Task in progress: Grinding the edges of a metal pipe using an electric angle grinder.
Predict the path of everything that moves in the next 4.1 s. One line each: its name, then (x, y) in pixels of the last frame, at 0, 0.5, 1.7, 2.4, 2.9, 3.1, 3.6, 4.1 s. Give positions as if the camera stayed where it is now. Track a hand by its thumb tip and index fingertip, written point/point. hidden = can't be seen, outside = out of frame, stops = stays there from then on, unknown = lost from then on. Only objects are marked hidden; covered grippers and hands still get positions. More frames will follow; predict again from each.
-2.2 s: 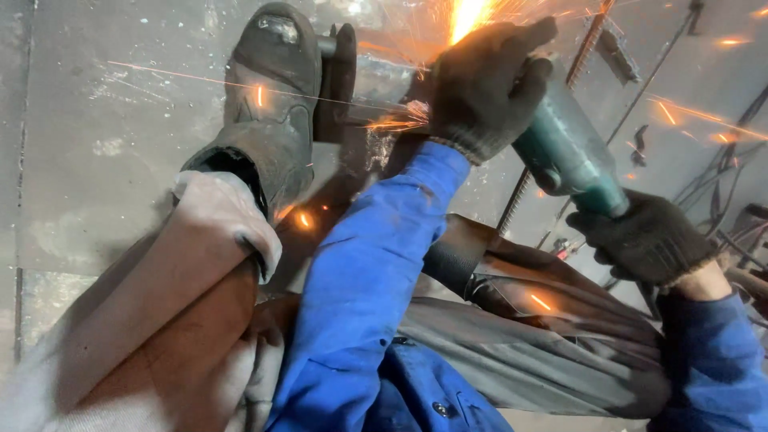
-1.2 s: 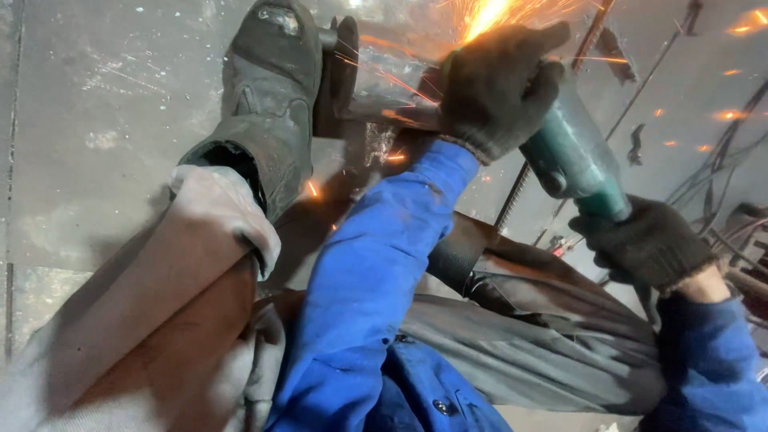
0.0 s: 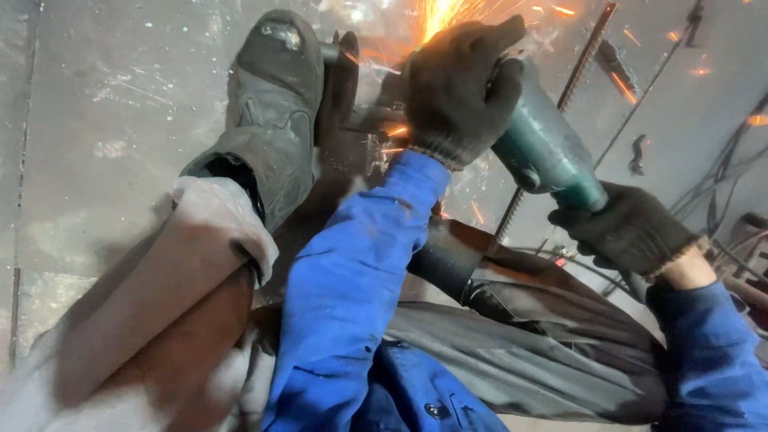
green angle grinder: (540, 139) (543, 141) (559, 128) (553, 122) (549, 117) (555, 135) stops
left hand: (515, 57)/(519, 23) (523, 62)/(527, 28) (533, 48)/(542, 23) (525, 42)/(529, 1) (526, 41)/outside (532, 54)/(534, 4) (530, 58)/outside (523, 54)/outside
right hand: (568, 227)/(561, 201) (576, 222)/(567, 202) (582, 228)/(590, 215) (582, 235)/(576, 207) (580, 226)/(576, 193) (588, 226)/(580, 200) (583, 229)/(587, 212) (582, 230)/(585, 208)

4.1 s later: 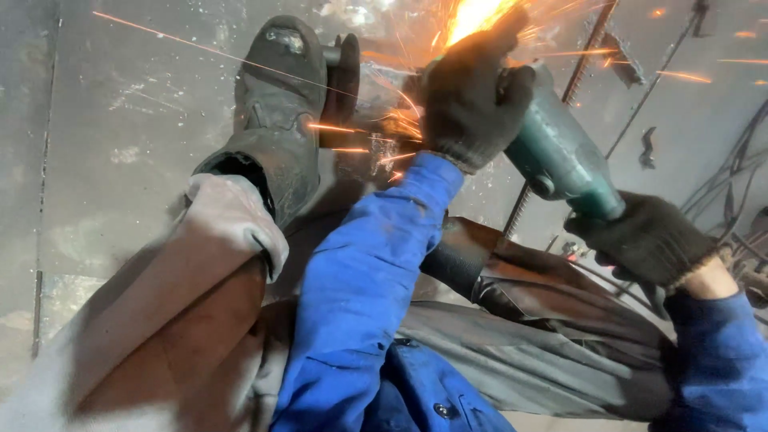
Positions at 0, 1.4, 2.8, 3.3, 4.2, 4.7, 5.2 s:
green angle grinder: (552, 142) (533, 129) (563, 154) (572, 143) (566, 136) (555, 132) (552, 130)
left hand: (519, 64)/(515, 9) (505, 55)/(509, 3) (595, 70)/(585, 44) (563, 68)/(574, 32) (534, 68)/(542, 38) (527, 57)/(535, 33) (525, 53)/(534, 31)
right hand: (579, 234)/(581, 212) (564, 224)/(559, 201) (579, 226)/(616, 205) (587, 225)/(623, 200) (587, 229)/(617, 207) (576, 223)/(595, 206) (598, 204)/(580, 194)

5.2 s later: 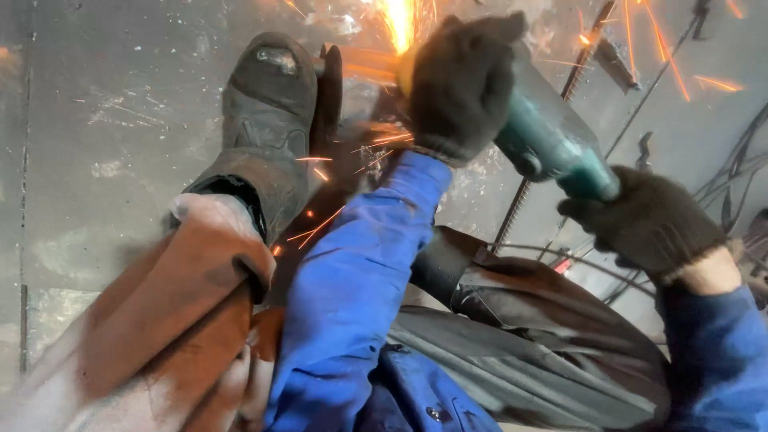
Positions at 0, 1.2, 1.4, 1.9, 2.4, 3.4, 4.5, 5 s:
green angle grinder: (542, 122) (549, 126) (558, 130) (554, 128) (553, 131) (545, 125) (554, 128) (556, 126)
left hand: (508, 46)/(515, 23) (517, 54)/(528, 20) (528, 64)/(538, 40) (524, 60)/(536, 31) (522, 62)/(529, 40) (513, 53)/(521, 29) (527, 70)/(532, 34) (524, 65)/(528, 29)
right hand: (595, 195)/(576, 186) (582, 220)/(585, 199) (587, 222)/(596, 204) (586, 223)/(588, 202) (581, 222)/(585, 203) (573, 220)/(583, 203) (592, 214)/(626, 186) (584, 213)/(621, 185)

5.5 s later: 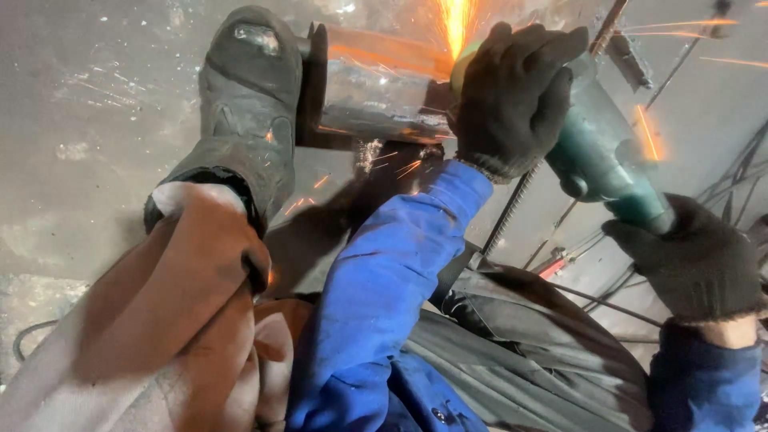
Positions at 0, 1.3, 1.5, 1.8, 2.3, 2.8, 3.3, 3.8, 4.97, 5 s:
green angle grinder: (594, 142) (595, 138) (588, 139) (591, 136) (584, 124) (584, 141) (587, 141) (594, 144) stops
left hand: (569, 71)/(582, 35) (568, 60)/(579, 29) (571, 63)/(585, 32) (561, 52)/(575, 25) (546, 56)/(561, 18) (553, 63)/(564, 33) (556, 70)/(570, 32) (560, 72)/(577, 39) stops
right hand: (614, 236)/(651, 209) (610, 239)/(628, 207) (609, 239)/(614, 219) (600, 233)/(611, 211) (618, 226)/(609, 197) (604, 237)/(612, 219) (608, 236)/(618, 218) (619, 240)/(621, 215) (621, 249)/(636, 217) (620, 247)/(638, 221)

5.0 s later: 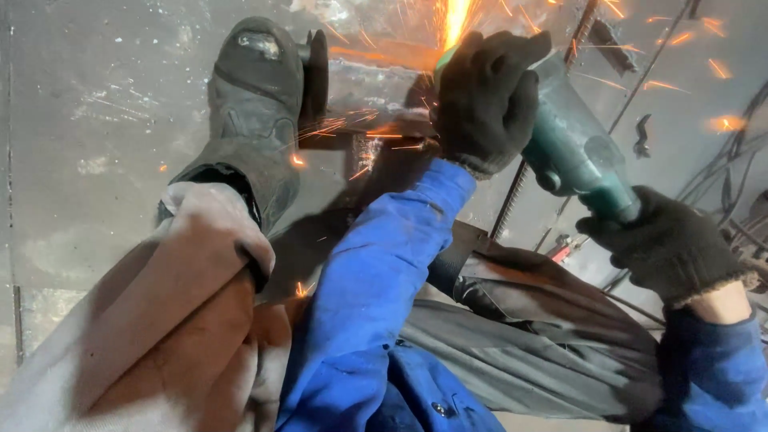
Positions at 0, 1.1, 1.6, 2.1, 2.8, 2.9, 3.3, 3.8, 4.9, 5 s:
left hand: (533, 74)/(542, 44) (529, 84)/(542, 54) (532, 83)/(545, 54) (545, 77)/(557, 48) (550, 65)/(559, 42) (547, 68)/(558, 41) (550, 66)/(559, 38) (550, 68)/(562, 42) (539, 60)/(552, 31) (523, 56)/(540, 28)
right hand: (594, 240)/(611, 215) (581, 245)/(590, 220) (581, 240)/(599, 227) (580, 243)/(596, 227) (580, 239)/(590, 228) (577, 240)/(594, 231) (583, 237)/(592, 225) (589, 242)/(585, 233) (588, 235)/(585, 216) (581, 231)/(581, 213)

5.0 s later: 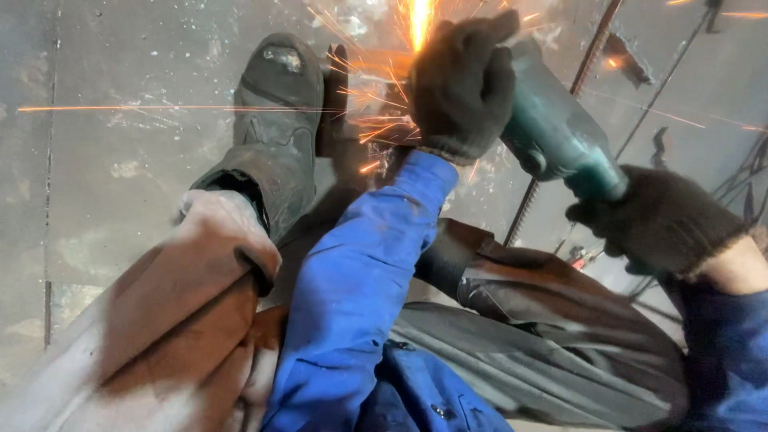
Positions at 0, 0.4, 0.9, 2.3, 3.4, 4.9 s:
green angle grinder: (550, 122) (551, 134) (551, 133) (524, 122) (548, 116) (573, 132)
short metal pipe: (377, 98) (377, 98) (377, 98) (377, 98) (377, 98) (358, 81)
left hand: (501, 52)/(511, 23) (513, 64)/(523, 32) (515, 67)/(519, 34) (481, 48)/(494, 15) (510, 50)/(515, 8) (310, 73)/(289, 35)
right hand: (587, 223)/(588, 204) (594, 236)/(582, 213) (586, 228)/(586, 210) (554, 207)/(543, 188) (584, 217)/(583, 188) (601, 212)/(615, 203)

